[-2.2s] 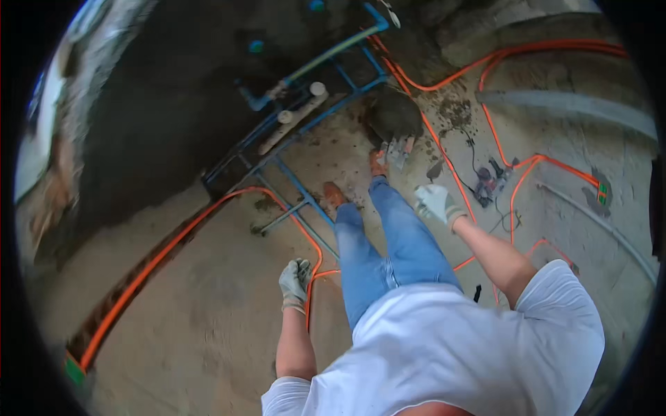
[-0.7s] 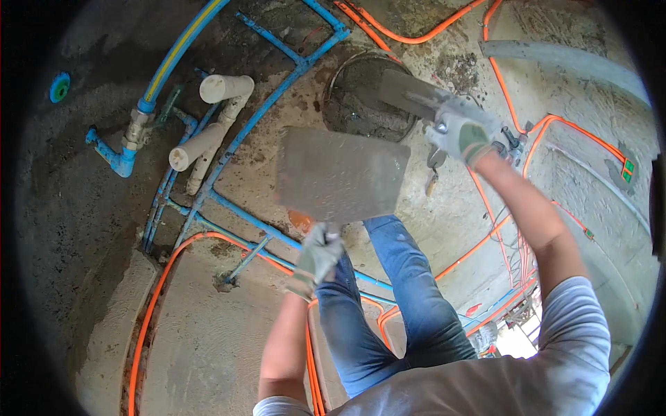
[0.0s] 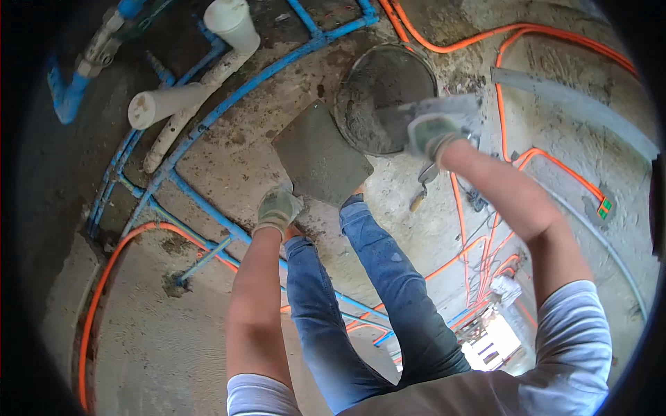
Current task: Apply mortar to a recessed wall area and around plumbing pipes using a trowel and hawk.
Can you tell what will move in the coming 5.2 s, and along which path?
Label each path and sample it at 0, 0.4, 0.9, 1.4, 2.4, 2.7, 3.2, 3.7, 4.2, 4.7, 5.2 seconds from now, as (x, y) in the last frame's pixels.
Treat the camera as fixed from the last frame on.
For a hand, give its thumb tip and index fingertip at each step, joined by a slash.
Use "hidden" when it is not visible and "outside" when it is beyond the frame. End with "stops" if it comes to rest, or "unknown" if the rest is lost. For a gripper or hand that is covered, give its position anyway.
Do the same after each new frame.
rectangular steel plastering trowel: (429, 119) (413, 123) (396, 140) (476, 221) hidden hidden hidden hidden hidden hidden hidden
square plastering hawk with handle: (322, 156) (301, 162) (297, 157) (241, 368) hidden hidden hidden hidden hidden hidden hidden
left hand: (298, 198)/(291, 188) (286, 198)/(280, 189) (289, 194)/(281, 182) (305, 265)/(287, 260) unknown
right hand: (418, 138)/(422, 136) (401, 140)/(400, 126) (383, 174)/(385, 168) (445, 292)/(445, 293) unknown

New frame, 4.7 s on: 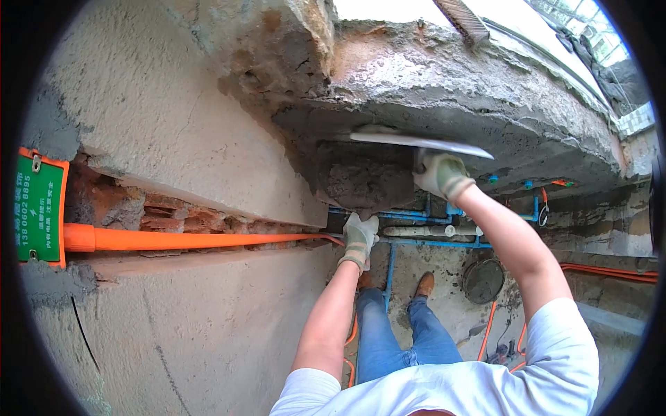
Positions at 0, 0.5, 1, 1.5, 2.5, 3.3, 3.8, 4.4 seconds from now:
rectangular steel plastering trowel: (421, 144) (473, 155) (424, 189) (438, 191) (349, 128) (368, 214) (368, 192) (430, 189)
square plastering hawk with handle: (365, 177) (366, 177) (372, 189) (381, 215) (347, 183) (329, 188) (347, 191) (363, 202)
left hand: (375, 217)/(369, 220) (376, 215)/(369, 220) (386, 231)/(376, 236) (395, 260)/(385, 269) (354, 219)/(349, 224) (331, 231)/(335, 227) (366, 239)/(364, 227) (389, 247)/(379, 254)
right hand: (416, 174)/(425, 164) (459, 185)/(468, 179) (420, 224)/(424, 219) (445, 198)/(443, 186) (348, 170)/(357, 160) (368, 246)/(377, 240) (356, 247)/(370, 238) (440, 200)/(437, 183)

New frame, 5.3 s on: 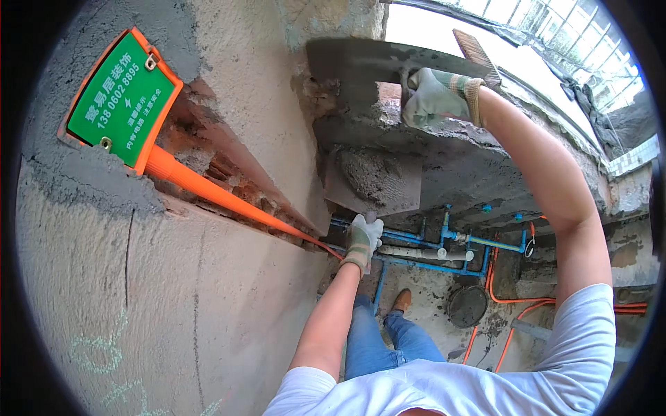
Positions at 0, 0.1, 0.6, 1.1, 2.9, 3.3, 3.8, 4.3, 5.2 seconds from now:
rectangular steel plastering trowel: (404, 62) (394, 60) (387, 73) (397, 162) (408, 72) (447, 68) (435, 193) (446, 169) (447, 149)
square plastering hawk with handle: (373, 181) (370, 182) (367, 182) (358, 180) (359, 184) (368, 180) (372, 161) (377, 179) (366, 178)
left hand: (379, 222)/(371, 226) (378, 222)/(369, 226) (374, 223)/(366, 227) (376, 223)/(366, 225) (367, 226)/(361, 232) (375, 225)/(365, 229) (378, 214)/(373, 218) (398, 223)/(389, 229) (381, 225)/(373, 232)
right hand: (413, 115)/(407, 114) (399, 125)/(395, 125) (383, 141)/(393, 142) (428, 149)/(416, 154) (452, 93)/(445, 83) (467, 108)/(473, 102) (435, 224)/(439, 211) (434, 208)/(439, 197) (444, 181)/(444, 169)

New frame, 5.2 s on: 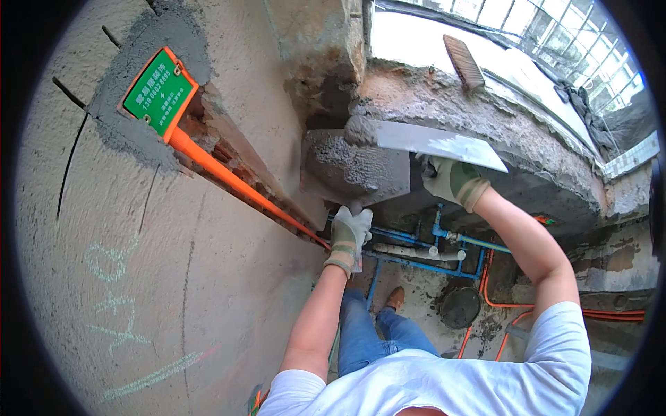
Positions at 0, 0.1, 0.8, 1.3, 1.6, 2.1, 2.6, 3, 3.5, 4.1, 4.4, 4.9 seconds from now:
rectangular steel plastering trowel: (429, 142) (413, 105) (385, 76) (390, 140) (424, 175) (407, 184) (422, 176) (384, 135) (377, 117) (387, 104) (400, 190) (414, 152)
square plastering hawk with handle: (356, 167) (363, 161) (361, 154) (347, 155) (354, 155) (373, 184) (375, 201) (354, 181) (352, 174) (350, 178) (356, 160) (362, 163)
left hand: (368, 210)/(360, 217) (369, 206)/(360, 212) (372, 196)/(362, 200) (364, 196)/(353, 201) (364, 202)/(356, 208) (387, 228)/(381, 232) (369, 237)/(359, 236) (361, 218)/(356, 223) (359, 212)/(353, 215) (361, 219)/(353, 221) (360, 214)/(352, 218) (370, 210)/(365, 219)
right hand: (425, 171)/(426, 161) (419, 150)/(424, 147) (389, 122)/(396, 117) (395, 174)/(402, 167) (423, 216)/(429, 211) (395, 230)/(402, 229) (424, 191)/(426, 180) (368, 169)/(374, 167) (368, 150)/(378, 135) (377, 145)/(386, 139) (401, 223)/(406, 218) (404, 205)/(412, 198)

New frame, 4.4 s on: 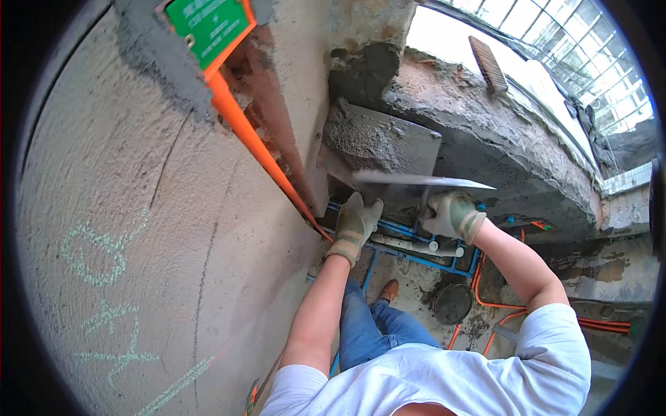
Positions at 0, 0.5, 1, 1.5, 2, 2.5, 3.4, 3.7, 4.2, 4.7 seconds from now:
rectangular steel plastering trowel: (425, 181) (446, 145) (415, 88) (430, 98) (420, 75) (418, 97) (453, 68) (480, 68) (400, 124) (406, 81)
square plastering hawk with handle: (379, 146) (386, 150) (390, 169) (376, 151) (376, 153) (376, 151) (375, 159) (384, 160) (370, 166) (371, 167)
left hand: (379, 203)/(369, 206) (390, 199)/(383, 208) (392, 219)/(382, 224) (382, 194)/(372, 195) (380, 193)/(372, 195) (380, 193)/(370, 194) (381, 201)/(371, 202) (387, 202)/(377, 204) (381, 208)/(373, 211) (375, 209)/(366, 210)
right hand: (424, 215)/(428, 210) (433, 196)/(438, 190) (412, 127)/(418, 120) (414, 130)/(420, 121) (419, 122)/(425, 116) (421, 135)/(425, 132) (483, 99)/(479, 90) (482, 108)/(486, 112) (392, 162)/(396, 160) (394, 121)/(405, 116)

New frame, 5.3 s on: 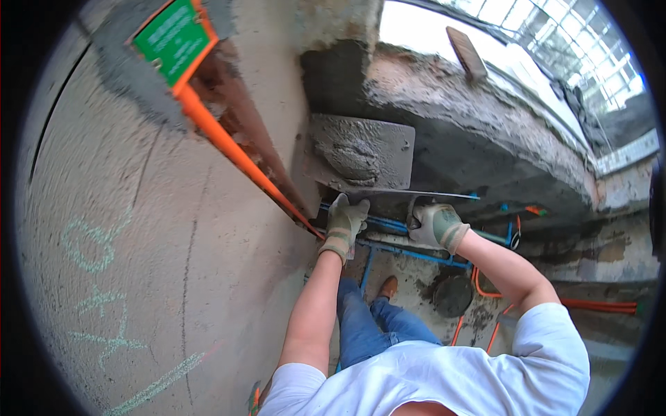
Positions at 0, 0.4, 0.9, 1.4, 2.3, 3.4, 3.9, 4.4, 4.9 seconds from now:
rectangular steel plastering trowel: (414, 193) (420, 194) (421, 135) (449, 133) (427, 148) (441, 141) (408, 128) (436, 145) (423, 182)
square plastering hawk with handle: (360, 154) (384, 179) (390, 179) (394, 173) (374, 166) (383, 167) (380, 173) (379, 174) (381, 181)
left hand: (368, 204)/(360, 206) (391, 225)/(381, 230) (391, 215)/(384, 217) (400, 210)/(388, 208) (393, 205)/(385, 206) (391, 204)/(381, 205) (382, 210)/(372, 211) (384, 208)/(376, 210) (388, 214)/(381, 214)
right hand: (414, 223)/(419, 220) (417, 230)/(421, 227) (419, 165)/(421, 165) (452, 166)/(456, 166) (414, 130)/(408, 135) (428, 127)/(426, 130) (412, 163)/(414, 162) (438, 172)/(440, 171) (425, 205)/(426, 204)

